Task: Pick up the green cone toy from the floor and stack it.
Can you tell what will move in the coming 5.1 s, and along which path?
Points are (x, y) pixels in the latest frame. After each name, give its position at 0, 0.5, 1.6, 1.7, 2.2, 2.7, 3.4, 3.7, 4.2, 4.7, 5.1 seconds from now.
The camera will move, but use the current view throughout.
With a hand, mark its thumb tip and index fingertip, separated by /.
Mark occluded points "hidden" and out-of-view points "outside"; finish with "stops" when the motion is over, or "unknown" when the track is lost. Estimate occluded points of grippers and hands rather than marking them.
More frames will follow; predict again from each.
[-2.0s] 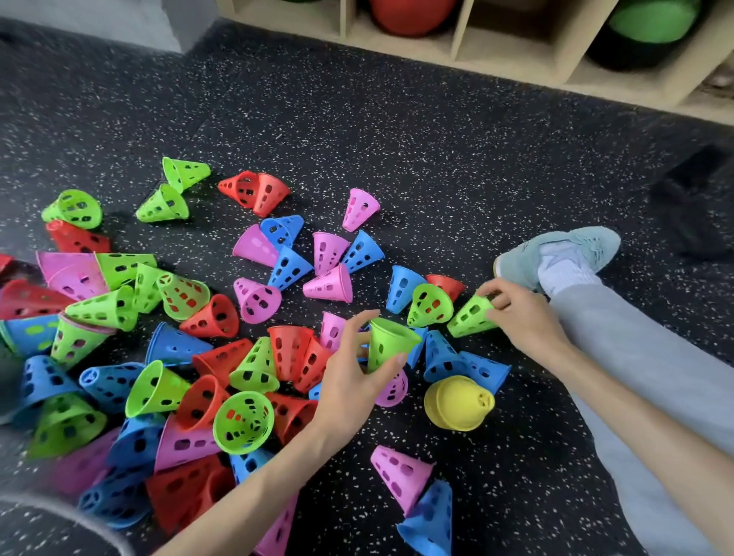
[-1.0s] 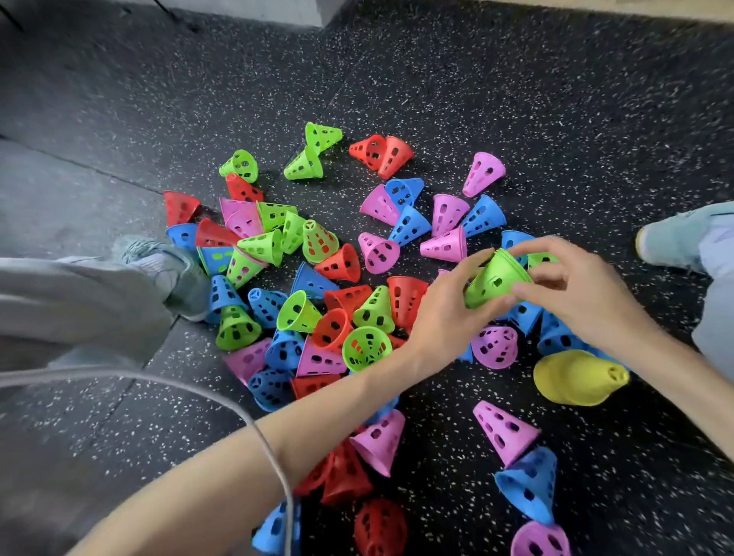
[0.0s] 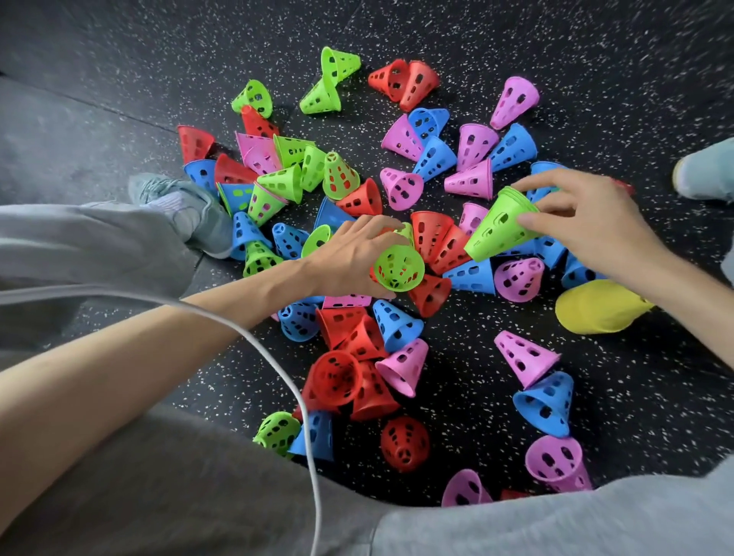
stack of green cones: (501, 225) (516, 189) (489, 200) (497, 198) (505, 202) (505, 201) (510, 194) (522, 187) (515, 198) (512, 201) (533, 198)
green cone: (399, 267) (443, 230) hidden hidden hidden hidden hidden hidden hidden hidden hidden
green cone: (405, 235) (405, 235) (405, 235) (405, 235) (405, 235) (405, 246) (438, 199) (478, 198) hidden hidden hidden
green cone: (605, 173) (605, 173) (605, 173) (605, 173) (605, 173) (605, 173) (605, 173) (605, 173) (605, 173) (605, 173) (594, 185)
left hand: (397, 297)/(406, 240) (448, 258)/(444, 205) (483, 203)/(475, 162) (453, 205)/(453, 176) (395, 244)/(397, 240) (409, 258)/(409, 213) (436, 181)/(408, 171) (485, 181)/(451, 178) (501, 215)/(485, 209) (521, 228)/(493, 190) (540, 226)/(539, 162)
right hand: (518, 218)/(511, 192) (535, 188)/(536, 156) (514, 209)/(506, 162) (523, 208)/(514, 164) (528, 209)/(523, 170) (529, 210)/(524, 168) (534, 203)/(532, 164) (532, 199)/(536, 157) (543, 194)/(540, 157) (533, 203)/(530, 166) (552, 203)/(543, 171)

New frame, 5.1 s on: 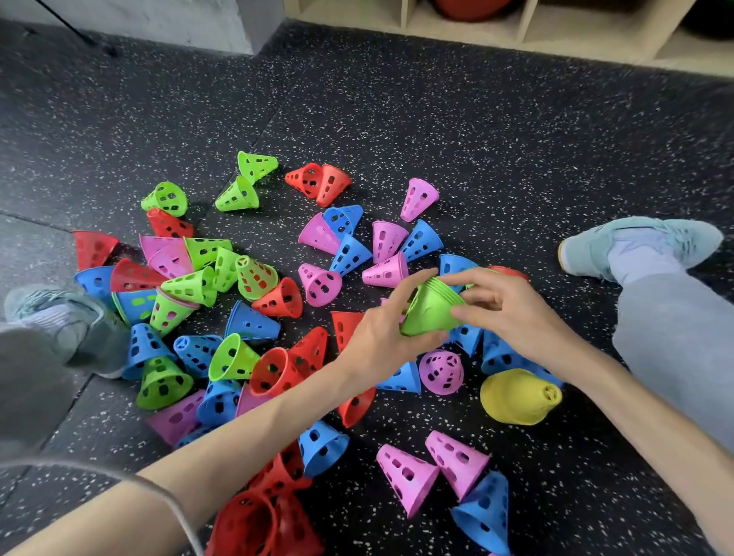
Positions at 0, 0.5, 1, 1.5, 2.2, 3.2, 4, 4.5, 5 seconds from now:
stack of green cones: (432, 307) (422, 322) (423, 327) (430, 322) (424, 318) (338, 328) (284, 353) (294, 335) (315, 328)
green cone: (484, 294) (484, 290) (455, 293) hidden hidden hidden hidden hidden hidden
green cone: (233, 359) (233, 359) (233, 359) (233, 359) (233, 359) (233, 359) (226, 361) (247, 342) (281, 346)
left hand: (443, 332)/(433, 271) (433, 345)/(419, 291) (436, 350)/(415, 296) (438, 347)/(416, 283) (425, 335)/(414, 297) (198, 340)/(194, 321) (244, 379)/(237, 326) (278, 359)/(261, 303) (328, 360)/(299, 296)
right hand: (449, 312)/(435, 285) (489, 317)/(473, 301) (480, 292)/(458, 281) (453, 308)/(439, 287) (441, 318)/(440, 276) (355, 322)/(344, 287) (299, 344)/(287, 306) (308, 324)/(302, 288) (329, 321)/(325, 286)

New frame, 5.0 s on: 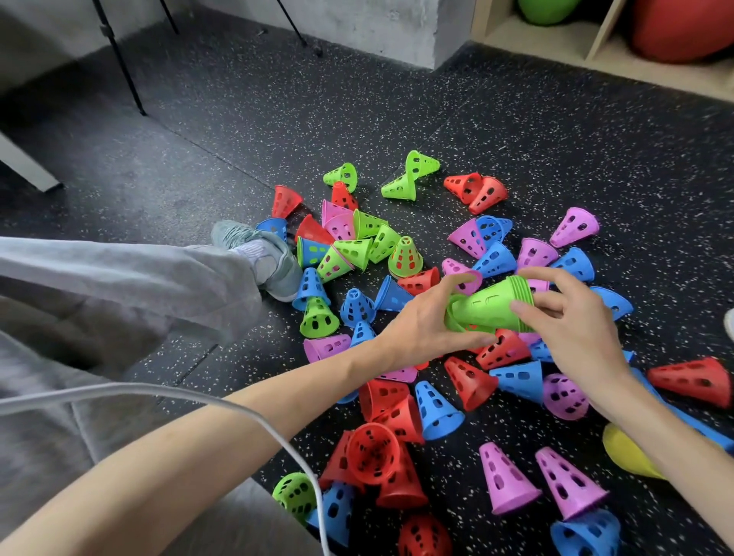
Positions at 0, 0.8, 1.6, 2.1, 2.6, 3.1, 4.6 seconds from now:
stack of green cones: (495, 306) (502, 302) (502, 294) (497, 287) (531, 272) (519, 276) (493, 305)
green cone: (405, 258) (405, 258) (415, 245) (413, 242) (458, 248) hidden hidden
left hand: (492, 339)/(474, 279) (465, 278)/(464, 258) (423, 230)/(411, 213) (416, 226)/(404, 220) (453, 229)/(440, 233) (489, 273)/(479, 266) (357, 271)/(361, 237)
right hand: (511, 304)/(516, 274) (518, 301)/(528, 268) (518, 295)/(528, 267) (514, 287)/(524, 259) (543, 271)/(563, 249) (539, 278)/(560, 252) (503, 311)/(517, 277)

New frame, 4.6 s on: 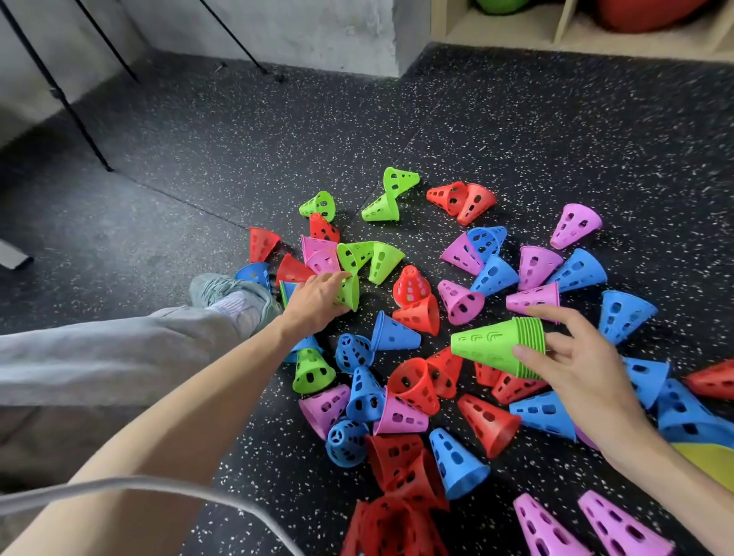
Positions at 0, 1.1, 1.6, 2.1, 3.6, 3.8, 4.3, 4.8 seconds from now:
stack of green cones: (501, 345) (512, 310) (505, 313) (501, 329) (504, 315) (516, 309) (504, 310) (493, 327)
green cone: (327, 311) (327, 311) (327, 311) (327, 311) (375, 281) (422, 299) hidden hidden
pink cone: hidden (348, 313) (348, 313) (339, 308) (374, 298) (375, 294) (376, 286) (376, 286)
left hand: (347, 310)/(345, 271) (490, 326)/(485, 280) (485, 324)/(481, 285) (324, 324)/(311, 297) (371, 290)/(371, 257) (415, 309)/(421, 272) (470, 315)/(479, 282) (437, 333)/(448, 297)
right hand: (513, 351)/(523, 309) (532, 313)/(548, 270) (521, 326)/(537, 274) (516, 339)/(528, 291) (518, 322)/(535, 278) (530, 317)/(547, 273) (524, 316)/(537, 270) (508, 339)/(523, 286)

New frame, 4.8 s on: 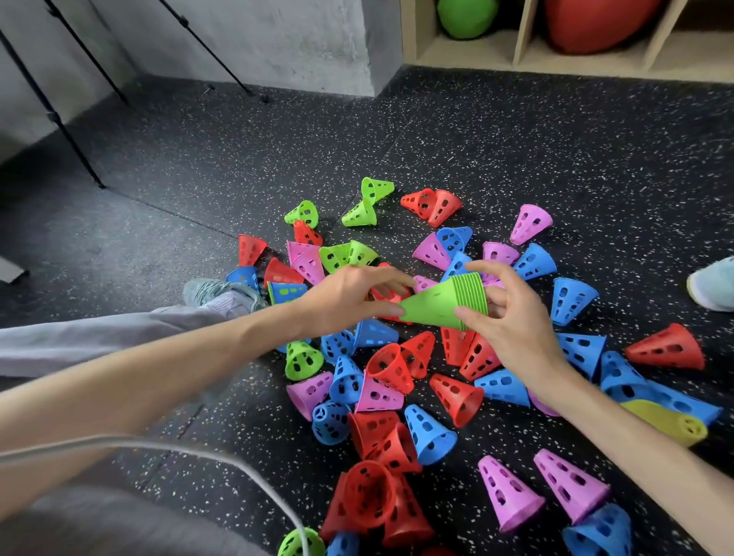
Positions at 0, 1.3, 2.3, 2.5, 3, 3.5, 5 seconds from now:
stack of green cones: (445, 303) (449, 319) (432, 325) (417, 335) (373, 367) (370, 379) (442, 320)
green cone: (302, 545) (302, 545) (302, 545) (302, 545) (302, 545) outside hidden
left hand: (401, 312)/(410, 282) (319, 385)/(324, 352) (420, 345)/(412, 308) (398, 358)/(395, 319) outside/(306, 513) outside/(302, 543) (388, 318)/(393, 306)
right hand: (456, 311)/(465, 266) (460, 325)/(469, 284) (441, 337)/(454, 287) (424, 351)/(433, 298) (380, 377)/(381, 325) (377, 389)/(376, 339) (449, 324)/(468, 285)

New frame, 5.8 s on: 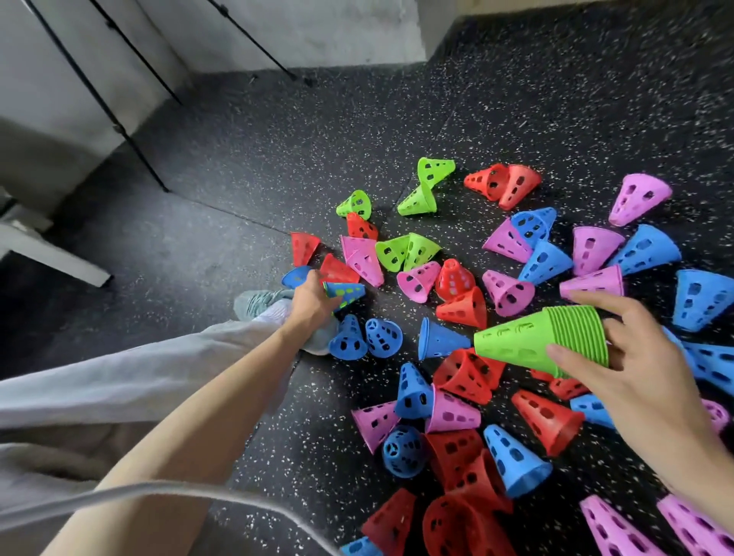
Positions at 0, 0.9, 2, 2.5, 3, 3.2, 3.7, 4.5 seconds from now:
stack of green cones: (544, 340) (550, 319) (584, 283) (539, 212) (495, 183) (480, 205) (494, 199) (472, 203)
green cone: (341, 293) (366, 250) hidden hidden hidden hidden hidden hidden
blue cone: (345, 293) (395, 297) (395, 297) (395, 297) (395, 297) (395, 297) (395, 297) hidden
left hand: (340, 299)/(322, 280) (343, 236)/(365, 226) (570, 251)/(560, 253) (546, 228)/(525, 193) (434, 225)/(426, 203) (431, 250)/(422, 223) (439, 257)/(426, 239) (485, 231)/(445, 180)
right hand: (544, 355)/(566, 295) (551, 331)/(576, 276) (589, 282)/(608, 224) (537, 247)/(545, 166) (500, 200)/(502, 129) (485, 220)/(485, 159) (499, 207)/(514, 159) (466, 222)/(471, 166)

